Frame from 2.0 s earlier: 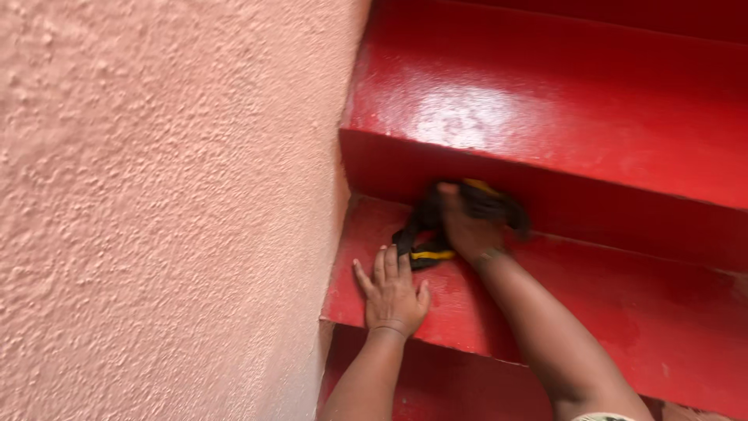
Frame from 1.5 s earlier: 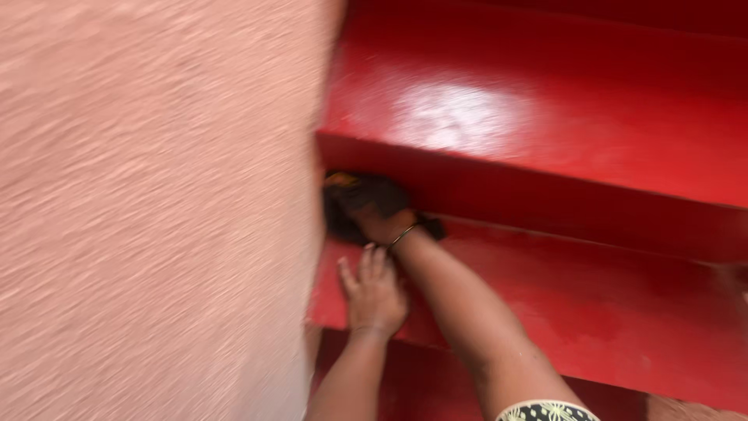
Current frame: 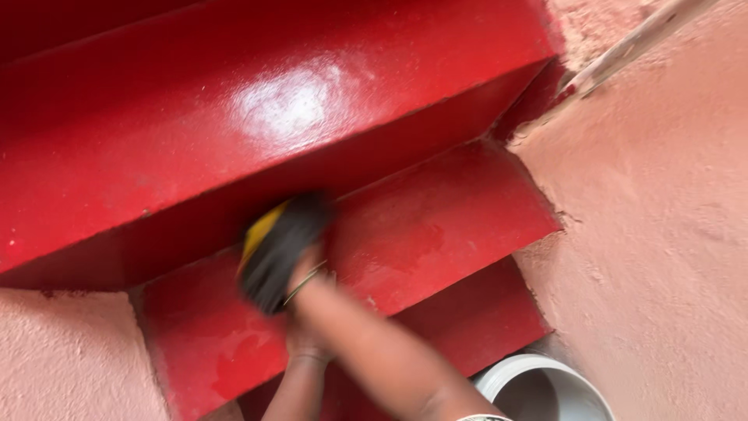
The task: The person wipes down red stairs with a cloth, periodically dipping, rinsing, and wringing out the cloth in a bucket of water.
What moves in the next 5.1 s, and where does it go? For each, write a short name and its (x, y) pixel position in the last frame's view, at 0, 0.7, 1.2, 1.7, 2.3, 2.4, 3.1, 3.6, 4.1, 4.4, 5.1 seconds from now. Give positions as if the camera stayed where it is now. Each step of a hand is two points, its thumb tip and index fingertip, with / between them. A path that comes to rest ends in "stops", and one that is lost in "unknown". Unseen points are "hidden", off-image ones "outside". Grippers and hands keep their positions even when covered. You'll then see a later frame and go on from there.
black cloth with yellow stripe: (280, 248) (365, 198) (191, 226) (295, 234) (418, 157) (353, 178) (443, 141) (429, 295) outside (512, 395) (467, 357)
left hand: (351, 305)/(328, 270) (339, 302)/(293, 272) (323, 282)/(262, 283) (288, 313)/(248, 319) (278, 320)/(250, 320) (278, 319)/(253, 318) (247, 301)/(231, 289) (265, 290)/(241, 273) (536, 420)/(528, 395) (491, 414)/(489, 394) (477, 396)/(478, 377)
right hand: (251, 265)/(250, 247) (415, 164)/(414, 140) (183, 263)/(151, 250) (288, 266)/(278, 248) (399, 140)/(412, 134) (303, 200)/(297, 194) (446, 152)/(443, 118) (474, 313)/(451, 294) outside (519, 385)/(526, 363) (449, 334)/(449, 324)

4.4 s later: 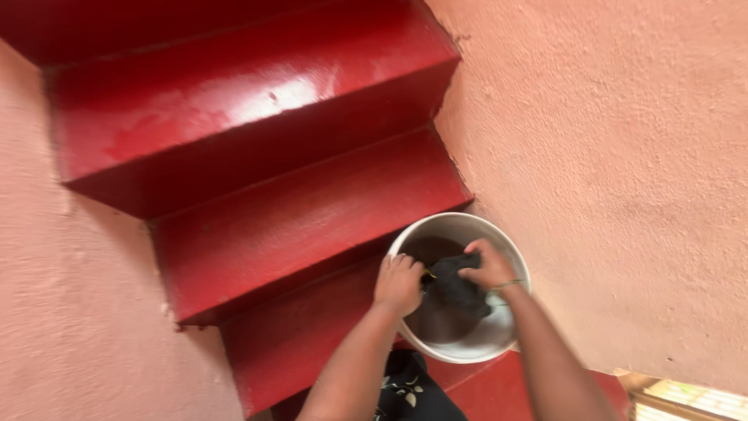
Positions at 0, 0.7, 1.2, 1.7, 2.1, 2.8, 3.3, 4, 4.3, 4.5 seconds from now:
black cloth with yellow stripe: (458, 284) (437, 281) (454, 249) (458, 248) (445, 250) (411, 169) (274, 72) (191, 86) (126, 123) (118, 122)
left hand: (422, 283)/(421, 267) (409, 268)/(413, 255) (411, 258)/(427, 221) (443, 226)/(443, 211) (449, 243)/(434, 238) (416, 146)/(396, 128) (161, 115)/(129, 113) (154, 142)/(139, 134) (154, 146)/(133, 136) (157, 147)/(131, 133)
right hand: (463, 273)/(470, 253) (418, 260)/(419, 253) (474, 229)/(474, 232) (492, 246)/(483, 240) (467, 247)/(449, 245) (441, 140)/(435, 135) (278, 79)/(270, 41) (195, 100)/(185, 81) (138, 132)/(116, 122) (135, 131)/(110, 129)

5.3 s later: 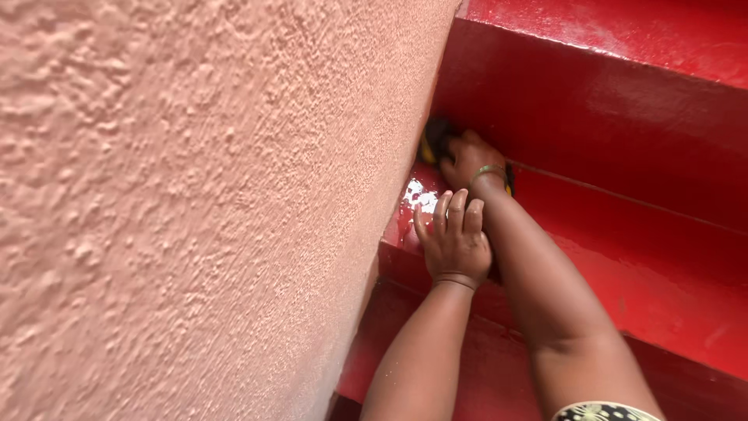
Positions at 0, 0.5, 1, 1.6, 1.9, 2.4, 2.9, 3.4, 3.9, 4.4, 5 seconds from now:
black cloth with yellow stripe: (446, 146) (458, 197) (696, 300) outside outside outside outside outside (663, 340) outside (467, 298)
left hand: (474, 223)/(472, 205) (461, 220)/(445, 196) (667, 312)/(682, 283) (721, 379)/(736, 332) outside outside outside outside (642, 339)/(659, 325) outside (420, 346)/(425, 315)
right hand: (449, 161)/(453, 147) (447, 218)/(445, 194) (715, 312)/outside outside outside outside outside outside (670, 337)/(731, 371) (734, 401)/(745, 392) (455, 285)/(494, 282)

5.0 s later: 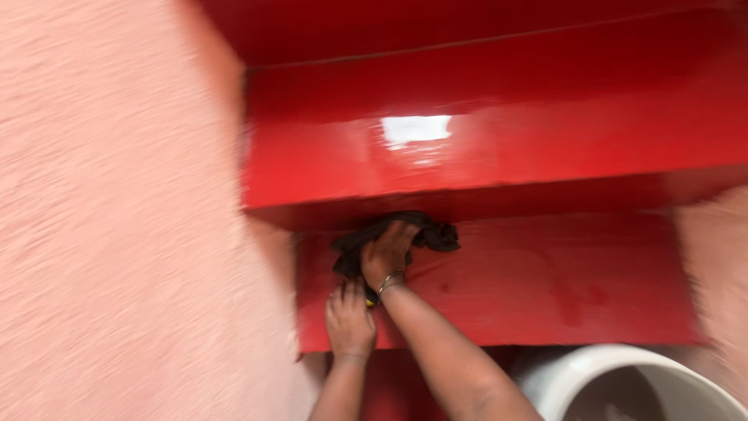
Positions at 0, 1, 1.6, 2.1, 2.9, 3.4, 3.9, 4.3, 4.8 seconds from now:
black cloth with yellow stripe: (386, 243) (417, 222) (321, 268) (439, 254) (330, 276) (546, 272) (602, 249) (636, 263) (578, 297)
left hand: (365, 308)/(357, 278) (366, 317)/(356, 293) (370, 318)/(357, 296) (375, 312)/(362, 290) (385, 315)/(359, 303) (535, 338)/(533, 291) (605, 282)/(603, 245) (640, 288)/(641, 258) (563, 330)/(572, 313)
right hand: (370, 237)/(403, 214) (356, 231)/(341, 205) (324, 267)/(309, 257) (440, 260)/(465, 231) (344, 313)/(326, 302) (533, 325)/(527, 280) (596, 267)/(605, 239) (630, 284)/(646, 258) (559, 324)/(581, 289)

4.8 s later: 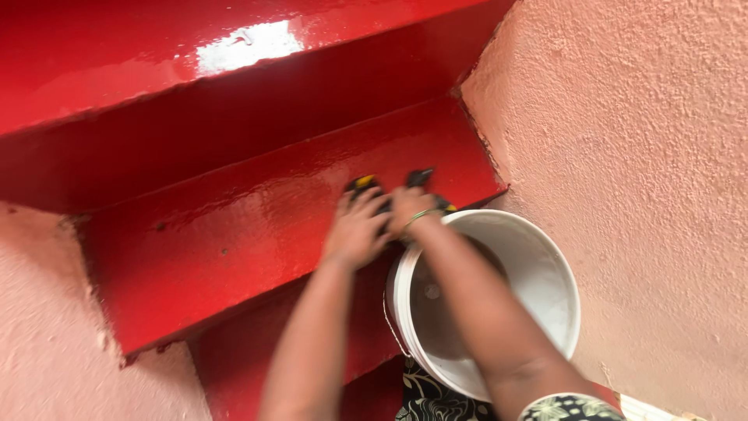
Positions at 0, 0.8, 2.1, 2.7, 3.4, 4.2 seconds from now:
black cloth with yellow stripe: (395, 201) (219, 299) (444, 248) (499, 288) (520, 267) (495, 302)
left hand: (386, 236)/(390, 216) (197, 338)/(178, 306) (428, 289)/(404, 229) (482, 272)/(468, 258) (535, 296)/(536, 252) (485, 286)/(483, 282)
right hand: (390, 237)/(402, 196) (267, 291)/(251, 274) (483, 249)/(478, 237) (516, 293)/(508, 268) (524, 283)/(526, 260) (497, 291)/(489, 273)

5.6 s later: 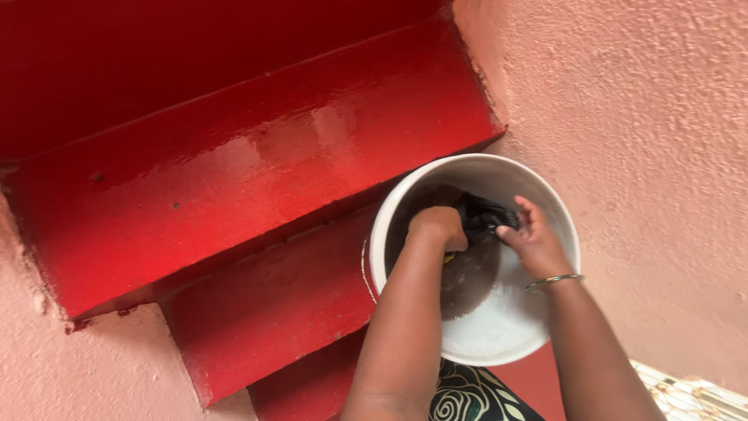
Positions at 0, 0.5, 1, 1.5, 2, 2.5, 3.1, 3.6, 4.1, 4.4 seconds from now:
black cloth with yellow stripe: (482, 218) (451, 232) (461, 220) (480, 243) (486, 229) (474, 214) (499, 237) (470, 221) (492, 229) (521, 248)
left hand: (453, 246)/(451, 241) (437, 228)/(434, 211) (455, 177)/(434, 197) (475, 197)/(473, 202) (503, 245)/(478, 195) (470, 260)/(451, 223) (499, 249)/(508, 255) (485, 258)/(453, 225) (511, 248)/(492, 260) (517, 243)/(533, 275)
right hand: (495, 227)/(511, 198) (443, 246)/(443, 239) (485, 215)/(474, 198) (511, 270)/(501, 253) (514, 207)/(484, 199) (470, 208)/(470, 202) (547, 227)/(518, 182) (463, 209)/(461, 209) (497, 195)/(472, 189) (599, 214)/(545, 168)

